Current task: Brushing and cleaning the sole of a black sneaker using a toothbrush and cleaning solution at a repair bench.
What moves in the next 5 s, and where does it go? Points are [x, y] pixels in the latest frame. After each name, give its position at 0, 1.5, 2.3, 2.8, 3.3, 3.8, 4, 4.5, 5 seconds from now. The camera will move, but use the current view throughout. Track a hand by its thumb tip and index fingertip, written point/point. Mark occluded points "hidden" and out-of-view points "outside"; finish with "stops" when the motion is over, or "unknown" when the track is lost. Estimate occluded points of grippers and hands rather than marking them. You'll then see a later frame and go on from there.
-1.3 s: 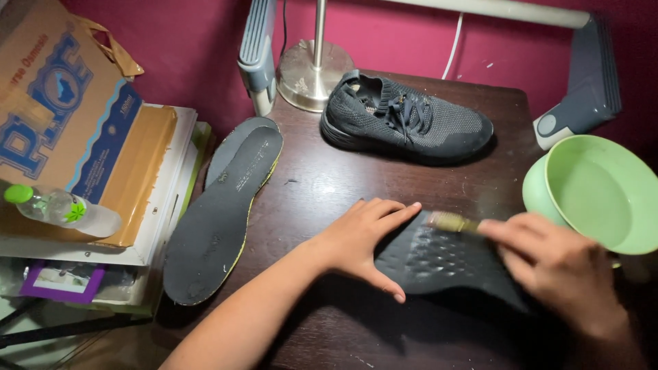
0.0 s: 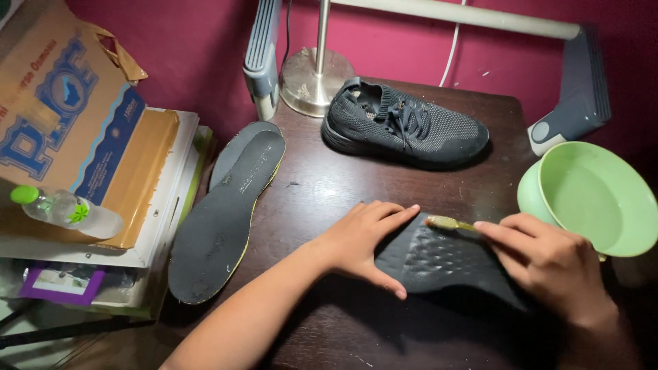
yellow toothbrush: [499, 232] [513, 225] [470, 271] [529, 237] [516, 248] [484, 284] [534, 268] [516, 271] [469, 282]
right hand: [495, 246]/[479, 229] [503, 234]/[487, 217] [467, 276]/[445, 272] [517, 236]/[507, 226] [504, 253]/[486, 244] [465, 289]/[453, 283] [521, 279]/[504, 263] [507, 290]/[477, 268] [454, 290]/[437, 284]

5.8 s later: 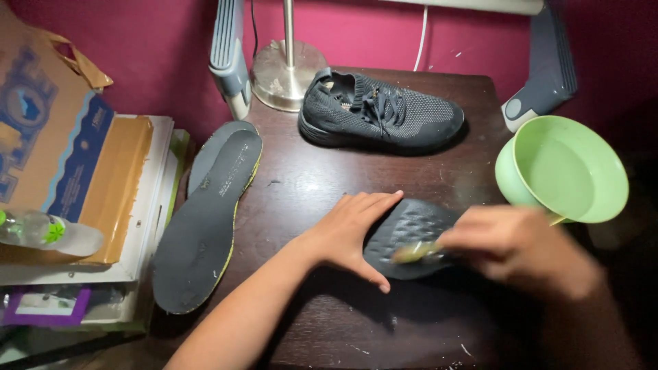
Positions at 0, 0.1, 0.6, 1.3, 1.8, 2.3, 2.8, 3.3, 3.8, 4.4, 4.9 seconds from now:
yellow toothbrush: [473, 237] [494, 200] [461, 190] [479, 173] [439, 213] [469, 180] [438, 212] [459, 184] [453, 194] stops
left hand: [383, 293]/[401, 193] [383, 290]/[401, 193] [387, 289]/[402, 193] [388, 290]/[401, 192] [386, 288]/[403, 193] [389, 285]/[402, 191] [389, 285]/[402, 191] [388, 285]/[401, 190] [376, 281]/[385, 196] stops
right hand: [472, 251]/[446, 241] [477, 208]/[464, 203] [452, 213]/[432, 201] [458, 182]/[455, 182] [430, 235]/[416, 230] [453, 192]/[445, 187] [431, 233]/[416, 227] [454, 203]/[430, 196] [447, 220]/[422, 208] [415, 219]/[416, 222] [418, 219]/[414, 219]

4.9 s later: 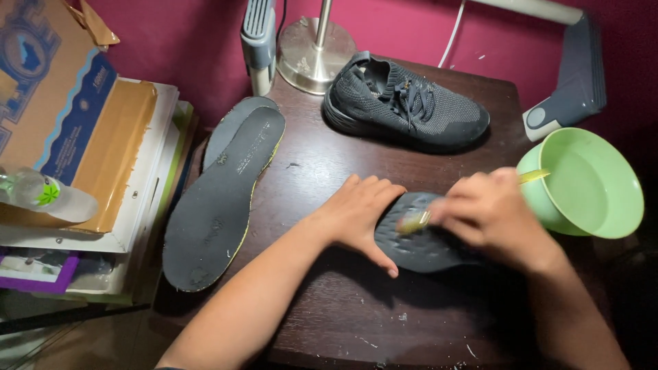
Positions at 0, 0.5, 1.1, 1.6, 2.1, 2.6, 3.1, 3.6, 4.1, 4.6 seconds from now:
black sneaker: [458, 249] [455, 246] [458, 235] [457, 252] [460, 233] [459, 238] [458, 244] [453, 250] stops
yellow toothbrush: [473, 199] [454, 175] [471, 163] [431, 196] [473, 154] [453, 172] [455, 177] [433, 194] [449, 180] [430, 195]
right hand: [438, 219]/[434, 220] [407, 209]/[432, 202] [423, 189]/[442, 180] [395, 234]/[414, 217] [424, 177]/[441, 164] [410, 203]/[428, 192] [410, 217]/[431, 200] [401, 232]/[416, 219] [404, 219]/[426, 205] [396, 229]/[411, 219]

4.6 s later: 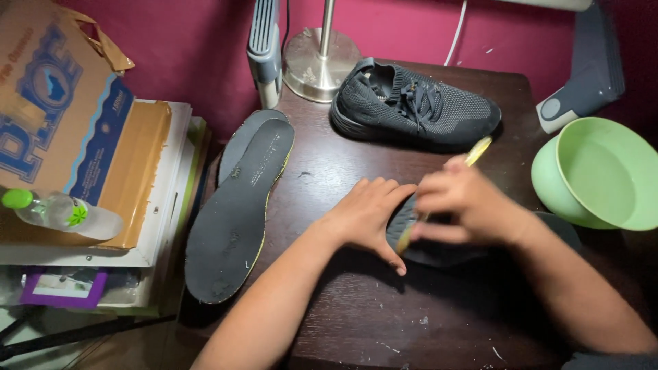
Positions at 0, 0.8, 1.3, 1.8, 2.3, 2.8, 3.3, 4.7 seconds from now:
black sneaker: [471, 251] [466, 234] [468, 243] [466, 242] [467, 254] [469, 235] [466, 246] [463, 238]
yellow toothbrush: [444, 195] [470, 159] [462, 176] [454, 170] [435, 197] [471, 158] [448, 184] [462, 164]
left hand: [402, 277]/[415, 189] [395, 273]/[399, 198] [396, 275]/[402, 198] [395, 272]/[401, 198] [394, 274]/[402, 198] [399, 272]/[400, 199] [393, 268]/[404, 195] [390, 265]/[402, 193]
right hand: [412, 231]/[427, 220] [427, 188]/[442, 178] [420, 214]/[438, 202] [407, 204]/[425, 196] [405, 242]/[416, 226] [419, 186]/[438, 183] [411, 220]/[428, 211] [412, 198]/[427, 192]

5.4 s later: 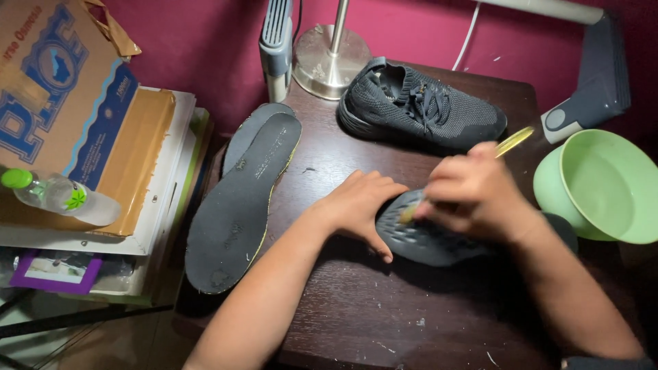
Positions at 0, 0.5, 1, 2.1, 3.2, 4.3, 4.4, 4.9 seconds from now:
black sneaker: [463, 244] [465, 245] [464, 242] [470, 231] [467, 236] [469, 251] [471, 238] [463, 255]
yellow toothbrush: [466, 174] [464, 181] [483, 173] [486, 168] [497, 172] [469, 190] [508, 169] [439, 197]
right hand: [416, 208]/[435, 202] [422, 212]/[439, 207] [430, 210]/[448, 201] [434, 181]/[447, 175] [433, 186]/[448, 184] [422, 214]/[431, 206] [445, 193]/[459, 184] [411, 237]/[423, 226]

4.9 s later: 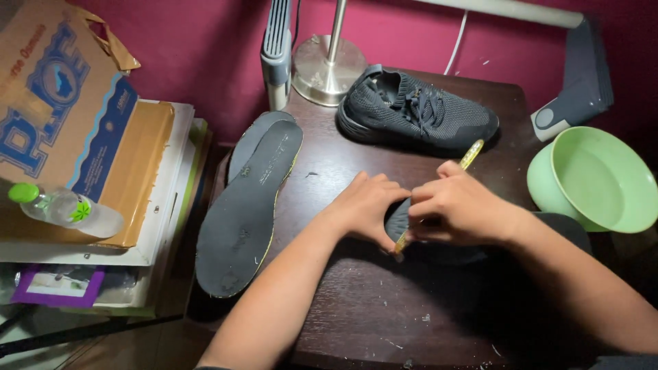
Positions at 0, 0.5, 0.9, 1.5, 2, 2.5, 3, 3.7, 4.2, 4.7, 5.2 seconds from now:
black sneaker: [465, 251] [470, 238] [469, 242] [470, 240] [470, 245] [470, 232] [475, 219] [414, 287] [411, 301] stops
yellow toothbrush: [439, 196] [461, 164] [452, 178] [466, 170] [462, 178] [495, 156] [576, 229] [495, 349] [493, 205] [494, 203] [494, 245]
left hand: [394, 256]/[411, 200] [401, 263]/[410, 203] [402, 262]/[410, 200] [403, 263]/[410, 199] [399, 263]/[409, 203] [401, 264]/[410, 201] [400, 232]/[411, 170] [408, 219]/[413, 171] [412, 255]/[409, 206] [410, 253]/[383, 231] [408, 253]/[381, 230]
right hand: [414, 236]/[425, 225] [421, 203]/[435, 192] [419, 215]/[427, 205] [423, 201]/[439, 197] [421, 217]/[429, 210] [434, 176]/[450, 177] [512, 224]/[529, 222] outside/[448, 300] [455, 210]/[449, 187] [468, 210]/[457, 198] [460, 239]/[450, 222]

